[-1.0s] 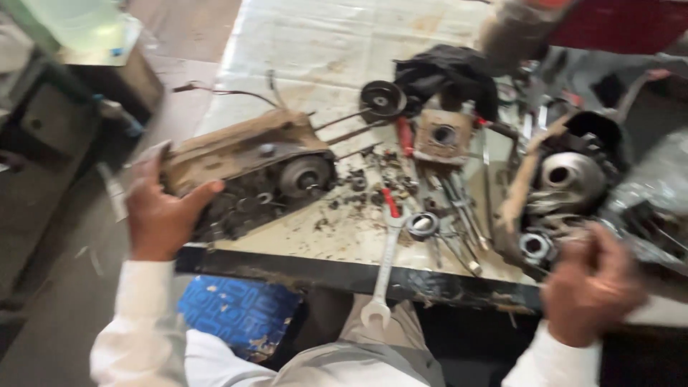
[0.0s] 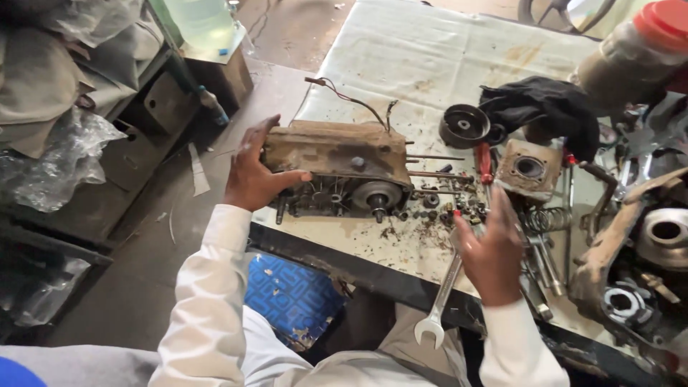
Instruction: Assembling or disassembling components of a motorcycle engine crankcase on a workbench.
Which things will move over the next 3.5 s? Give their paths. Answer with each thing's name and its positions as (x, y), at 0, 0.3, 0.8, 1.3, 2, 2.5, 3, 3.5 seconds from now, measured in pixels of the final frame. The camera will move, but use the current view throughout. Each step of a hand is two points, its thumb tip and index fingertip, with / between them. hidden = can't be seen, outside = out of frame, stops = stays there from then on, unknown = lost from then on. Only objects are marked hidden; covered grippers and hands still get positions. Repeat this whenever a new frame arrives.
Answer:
brown grimy engine crankcase: (335, 168) (335, 169) (343, 165) (368, 175) (339, 166) stops
round silver variator pulley: (667, 233) (667, 233) (667, 233) (667, 233) (667, 233) (658, 238) (513, 259) (388, 266)
left hand: (308, 177)/(277, 117) (310, 185)/(277, 122) (311, 179)/(275, 122) (313, 190)/(277, 126) (253, 193)/(240, 177) unknown
right hand: (458, 221)/(494, 187) (446, 185)/(452, 167) (440, 161)/(440, 158) (516, 212)/(524, 218) (656, 296)/(678, 286) (650, 253)/outside (567, 266)/(520, 243) (447, 272)/(437, 255)

